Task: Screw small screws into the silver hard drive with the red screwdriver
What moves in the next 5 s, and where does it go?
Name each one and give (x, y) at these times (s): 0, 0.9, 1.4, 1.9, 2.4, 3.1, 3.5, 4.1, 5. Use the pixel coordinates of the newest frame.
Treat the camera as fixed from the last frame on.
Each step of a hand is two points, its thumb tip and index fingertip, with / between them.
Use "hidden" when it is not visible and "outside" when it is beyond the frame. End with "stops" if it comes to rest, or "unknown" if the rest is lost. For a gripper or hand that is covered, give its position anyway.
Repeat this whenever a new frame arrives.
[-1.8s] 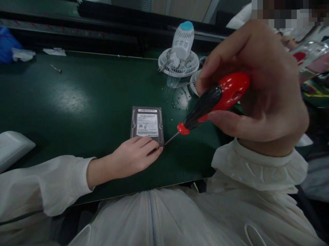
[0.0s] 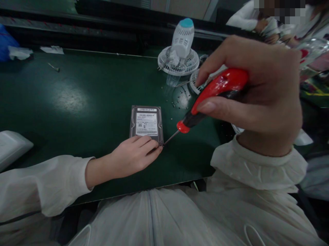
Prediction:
small screw: (163, 145) (163, 145) (163, 145) (164, 145) (164, 146) (164, 147) (164, 147) (169, 146) (170, 144)
right hand: (201, 103)/(201, 90) (202, 108)/(193, 82) (205, 106)/(196, 84) (195, 102)/(194, 80) (203, 120)/(199, 69) (206, 116)/(203, 88) (205, 109)/(216, 70) (209, 114)/(202, 80) (198, 110)/(193, 94)

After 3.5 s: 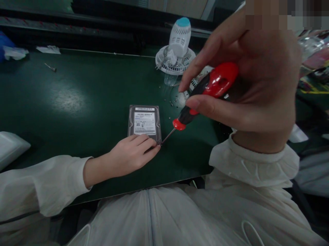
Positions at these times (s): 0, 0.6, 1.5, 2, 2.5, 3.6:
right hand: (200, 106)/(209, 68) (204, 111)/(197, 77) (193, 107)/(188, 92) (199, 106)/(190, 86) (197, 113)/(189, 84) (199, 112)/(189, 63)

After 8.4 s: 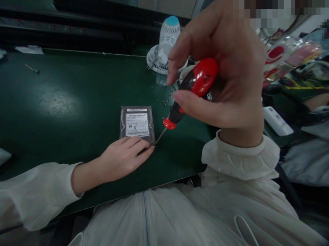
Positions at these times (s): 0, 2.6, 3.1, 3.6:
small screw: (155, 145) (145, 144) (146, 144) (148, 144)

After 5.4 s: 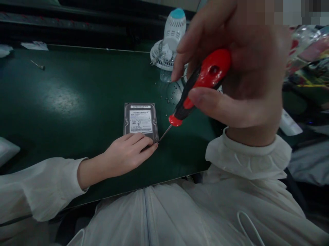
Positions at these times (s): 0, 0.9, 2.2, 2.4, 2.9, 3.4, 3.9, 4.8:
red and black screwdriver: (193, 93) (194, 95) (195, 94) (199, 97) (194, 96) stops

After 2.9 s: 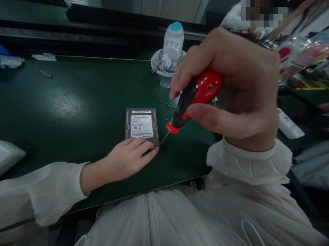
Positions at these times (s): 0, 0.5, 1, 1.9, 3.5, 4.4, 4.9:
red and black screwdriver: (191, 104) (192, 103) (192, 103) (190, 103) (190, 105) (201, 128) (203, 133)
right hand: (186, 110)/(180, 97) (181, 99)/(175, 97) (197, 103)/(182, 79) (187, 116)/(183, 85) (195, 113)/(191, 87) unknown

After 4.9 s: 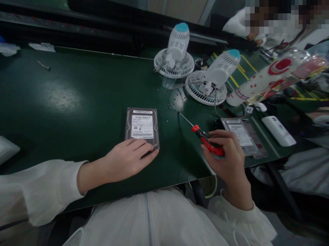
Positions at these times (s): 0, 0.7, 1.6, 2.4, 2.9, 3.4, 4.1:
red and black screwdriver: (203, 137) (194, 138) stops
left hand: (146, 154)/(157, 151) (146, 156)/(155, 152) (135, 148)/(126, 138) (134, 147)/(131, 138) (136, 148)/(134, 139) (137, 148)/(135, 141) (138, 148)/(134, 143)
right hand: (203, 145)/(207, 141) (175, 112)/(178, 105) (171, 110)/(172, 103) unknown

